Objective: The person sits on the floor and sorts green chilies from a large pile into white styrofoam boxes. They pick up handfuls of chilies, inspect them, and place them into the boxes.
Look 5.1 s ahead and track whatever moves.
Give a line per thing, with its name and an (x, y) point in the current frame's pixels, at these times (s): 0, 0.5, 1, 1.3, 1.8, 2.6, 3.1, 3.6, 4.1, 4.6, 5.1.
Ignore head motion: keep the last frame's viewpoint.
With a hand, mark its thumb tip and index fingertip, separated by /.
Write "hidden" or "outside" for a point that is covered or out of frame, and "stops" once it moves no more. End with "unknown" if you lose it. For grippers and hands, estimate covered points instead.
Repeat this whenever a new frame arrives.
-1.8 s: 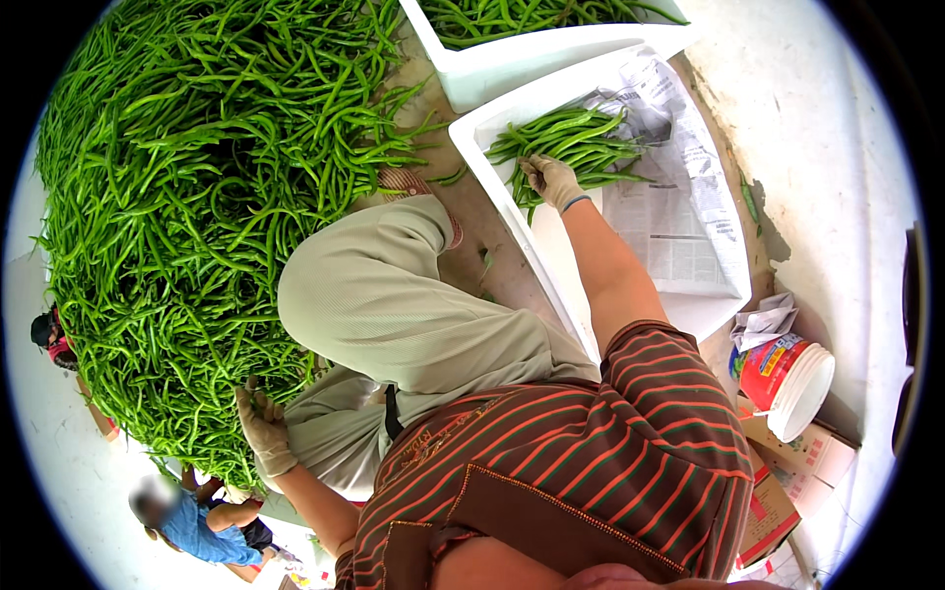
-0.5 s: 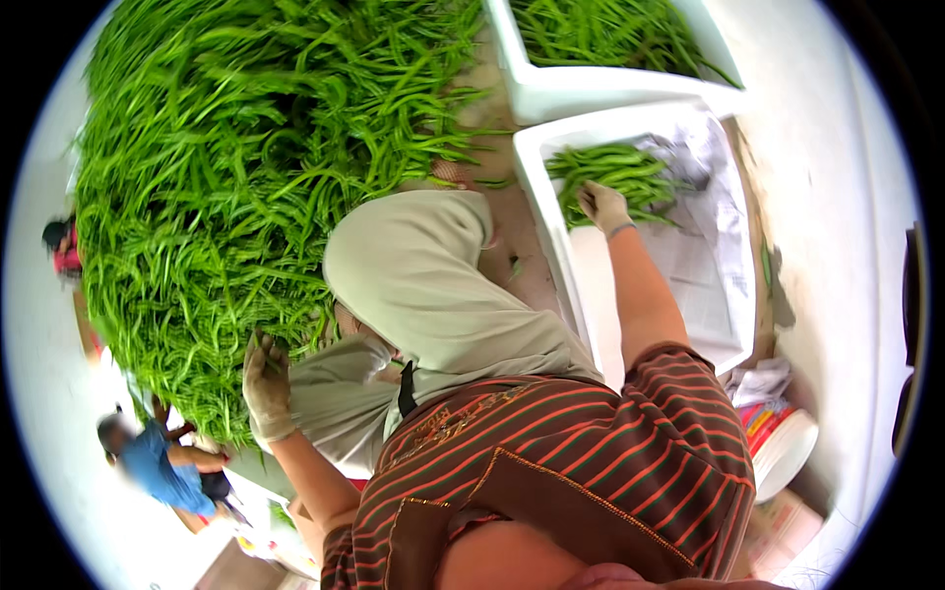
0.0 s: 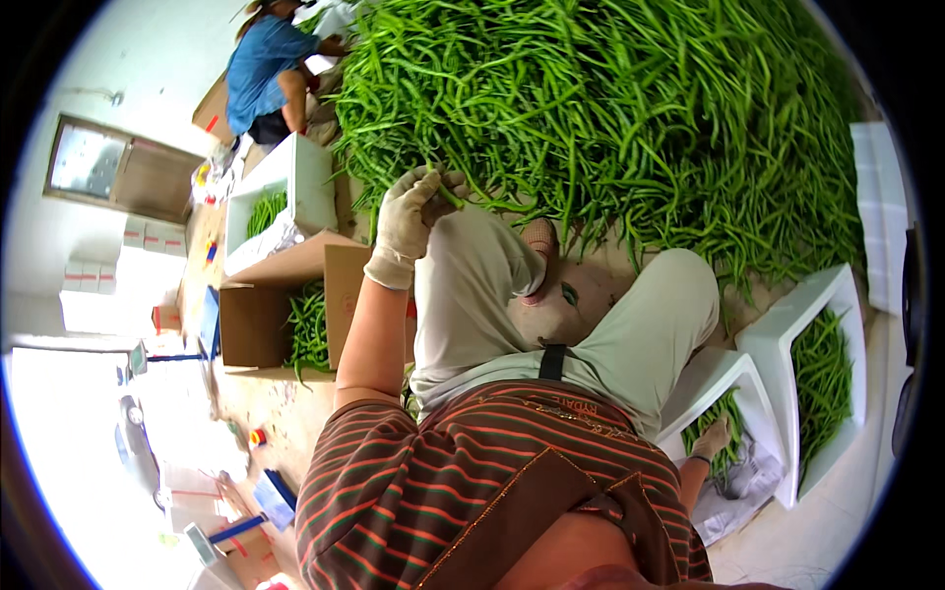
bunch of long green chilies: hidden hidden hidden hidden (628, 95) (562, 19) (574, 55) (588, 69) (597, 87) (609, 113) (624, 92)
left hand: (429, 175)/(440, 171) (439, 297)/(432, 287) (535, 131)/(531, 115) (527, 133)/(526, 128) (534, 86)/(533, 81) (543, 89)/(524, 77) (544, 91)/(529, 76) (543, 92)/(531, 76) (545, 80)/(548, 77) (515, 85)/(527, 82) (516, 70)/(529, 68)
right hand: (726, 410)/(723, 408) (805, 358)/(805, 354) (685, 217)/(679, 213) (644, 163)/(641, 141) (629, 122)/(633, 127) (560, 79)/(575, 56) (569, 65)/(578, 64) (593, 80)/(595, 90) (607, 115)/(618, 109) (615, 147)/(616, 141) (616, 124)/(614, 120)

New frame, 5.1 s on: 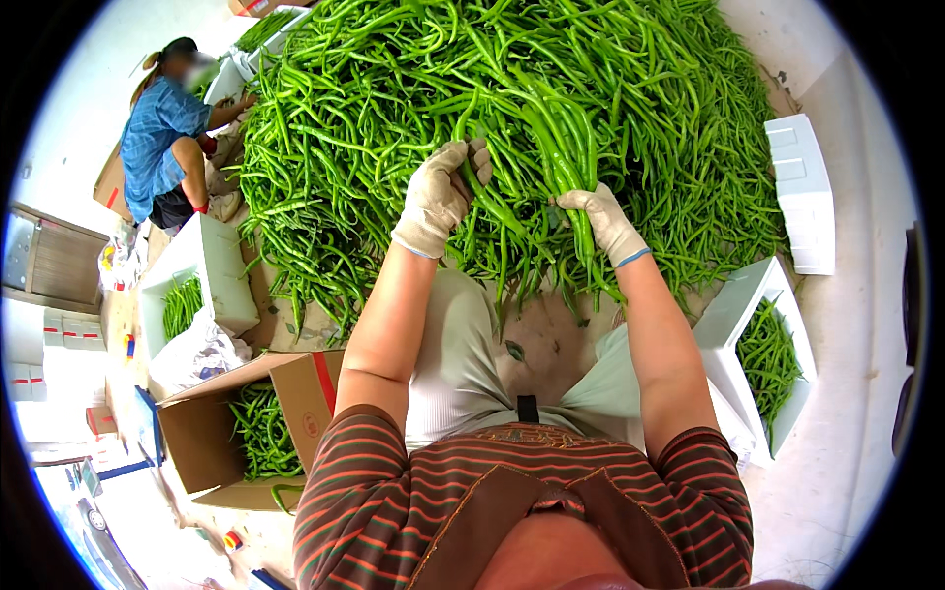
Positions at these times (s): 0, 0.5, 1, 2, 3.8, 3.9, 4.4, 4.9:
bunch of long green chilies: (567, 159) (547, 135) (501, 172) (594, 153) (534, 163) (520, 183) (556, 206) (613, 168)
single green chili: (490, 204) (465, 215) hidden hidden hidden hidden hidden hidden
curved green chili: hidden hidden hidden hidden hidden hidden (428, 111) (489, 135)
left hand: (453, 145)/(466, 140) (451, 159)/(473, 150) (195, 409)/(188, 410) (560, 171)/(569, 168) (272, 357)/(247, 338) (398, 256)/(405, 233) (462, 146)/(479, 134) (518, 179)/(517, 162)
right hand: (561, 197)/(555, 188) (554, 196)/(552, 168) (532, 235)/(533, 195) (578, 206)/(577, 181) (559, 237)/(567, 202) (549, 259)/(550, 221) (573, 283)/(556, 240) (593, 231)/(588, 211)

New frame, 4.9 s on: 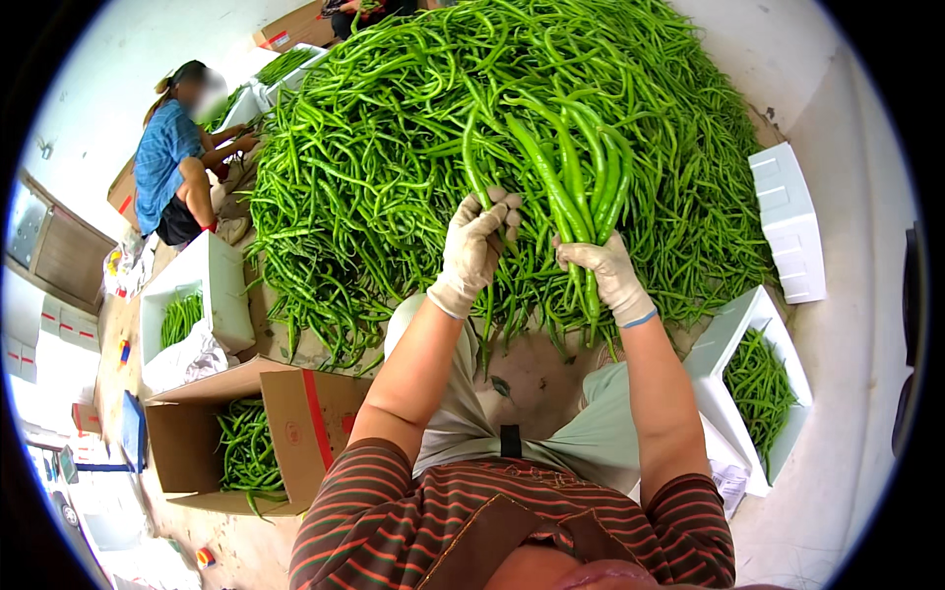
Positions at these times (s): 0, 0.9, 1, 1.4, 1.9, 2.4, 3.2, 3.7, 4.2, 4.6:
bunch of long green chilies: (582, 192) (508, 184) (499, 195) (501, 197) (522, 204) (523, 212) (496, 190) (463, 191) (487, 206) (505, 246)
slender green chili: hidden hidden hidden (536, 171) (576, 213) (580, 233) (821, 278) (251, 331) hidden hidden
left hand: (498, 204)/(498, 190) (511, 214)/(522, 199) (509, 214)/(520, 202) (523, 203)/(532, 210) (531, 214)/(544, 212) (531, 222)/(541, 221) (525, 219)/(524, 207) (478, 204)/(491, 193) (499, 221)/(513, 193) (485, 221)/(505, 188)
right hand: (564, 249)/(560, 232) (532, 259)/(553, 197) (531, 264)/(549, 198) (532, 269)/(537, 217) (563, 217)/(559, 206) (580, 196)/(564, 192) (832, 263)/(816, 259) (287, 331)/(270, 295) (487, 270)/(507, 215) (508, 315)/(509, 290)

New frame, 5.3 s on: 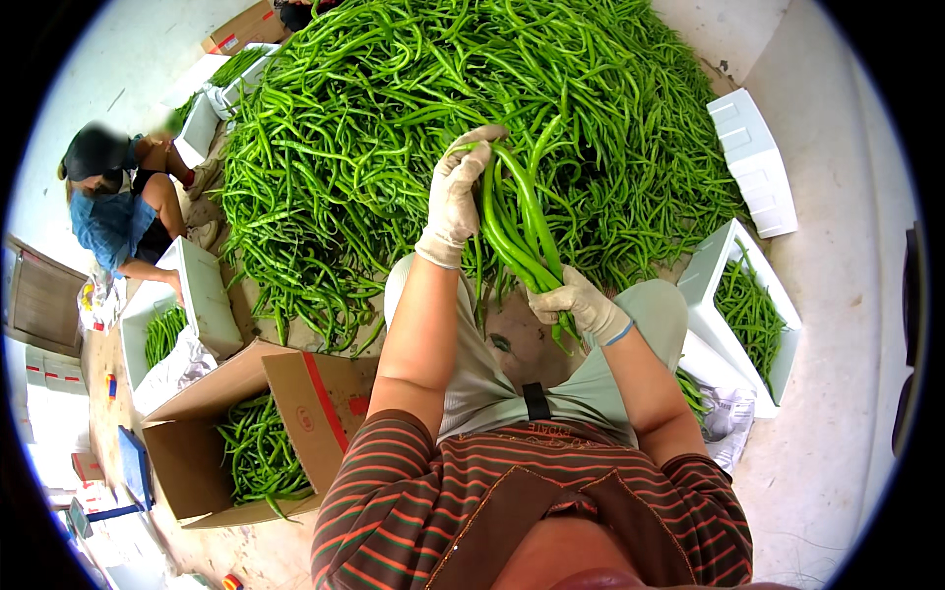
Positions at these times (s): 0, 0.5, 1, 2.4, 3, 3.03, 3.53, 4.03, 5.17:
bunch of long green chilies: (523, 229) (526, 233) (553, 225) (698, 245) (767, 328) (768, 357) (691, 477) (637, 446) (658, 427)
left hand: (483, 150)/(498, 133) (418, 141)/(513, 147) (535, 198)/(527, 158) (721, 258)/(724, 244) (800, 372)/(815, 350) (785, 385)/(805, 368) (663, 249)/(668, 228) (440, 182)/(441, 173) (342, 184)/(346, 176)
right hand: (534, 305)/(527, 287) (532, 295)/(539, 256) (536, 284)/(544, 252) (737, 294)/(748, 254) (820, 357)/(814, 351) (816, 362)/(809, 357) (701, 455)/(698, 458) (654, 436)/(650, 456) (638, 427)/(640, 430)

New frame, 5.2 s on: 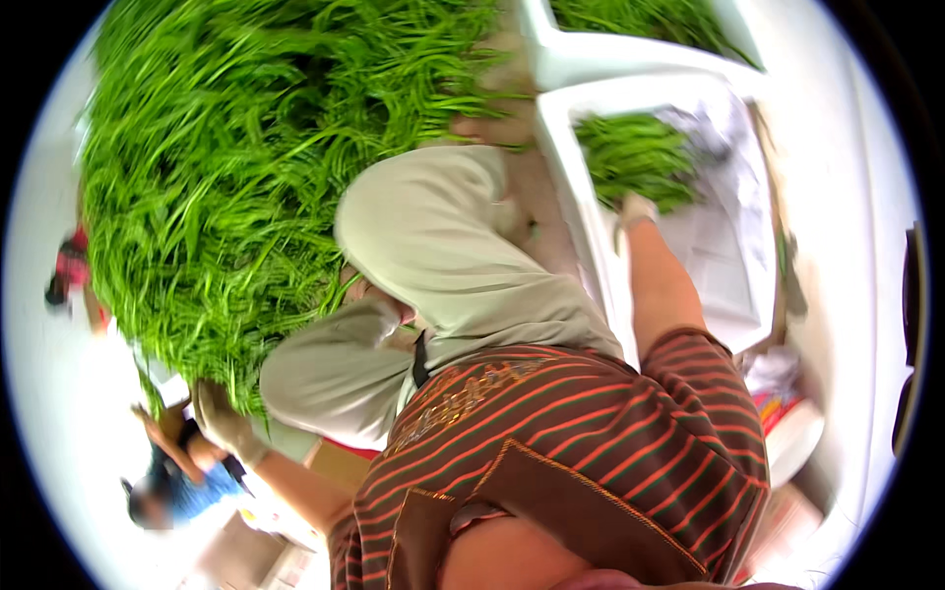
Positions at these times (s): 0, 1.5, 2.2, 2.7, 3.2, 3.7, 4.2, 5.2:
handful of long green chilies: hidden hidden (330, 212) (294, 244) (212, 279) (249, 301) (248, 261) (283, 297)
long wavy green chili: hidden hidden hidden (327, 319) (241, 320) (249, 320) hidden hidden
left hand: (202, 393)/(199, 379) (251, 300)/(259, 297) (344, 243)/(351, 246) (355, 306)/(345, 297) (261, 304)/(262, 296) (256, 306)/(257, 297) (305, 306)/(309, 304) (299, 305)/(296, 292)
right hand: (618, 200)/(624, 200) (299, 167)/(291, 162) (336, 234)/(349, 234) (300, 253)/(316, 255) (213, 289)/(222, 286) (275, 302)/(272, 295) (283, 284)/(278, 278) (306, 306)/(293, 296)

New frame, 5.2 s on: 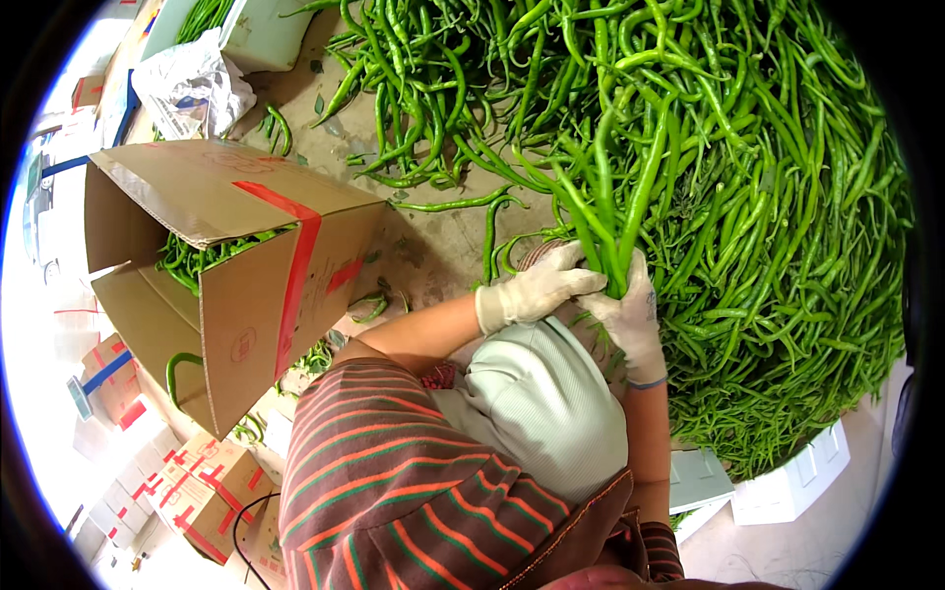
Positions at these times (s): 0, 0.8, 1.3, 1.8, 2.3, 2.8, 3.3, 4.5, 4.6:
handful of long green chilies: (613, 236) (561, 285) (650, 266) (683, 272) (617, 215) (613, 229) (619, 240) (616, 218) (621, 216)
thick green chili: hidden hidden hidden (558, 209) (519, 154) hidden hidden hidden hidden
left hand: (593, 279)/(607, 261) (549, 292)/(562, 284) (497, 184)/(503, 162) (515, 189)/(513, 169) (562, 213)/(575, 185) (549, 149)/(565, 137) (595, 171)/(614, 175) (592, 228)/(592, 189) (592, 233)/(592, 191)
right hand: (585, 287)/(604, 254) (559, 307)/(577, 276) (604, 304)/(626, 272) (617, 309)/(639, 267) (572, 268)/(598, 224) (590, 294)/(604, 266) (557, 299)/(582, 254) (572, 283)/(598, 226) (573, 284)/(596, 225)

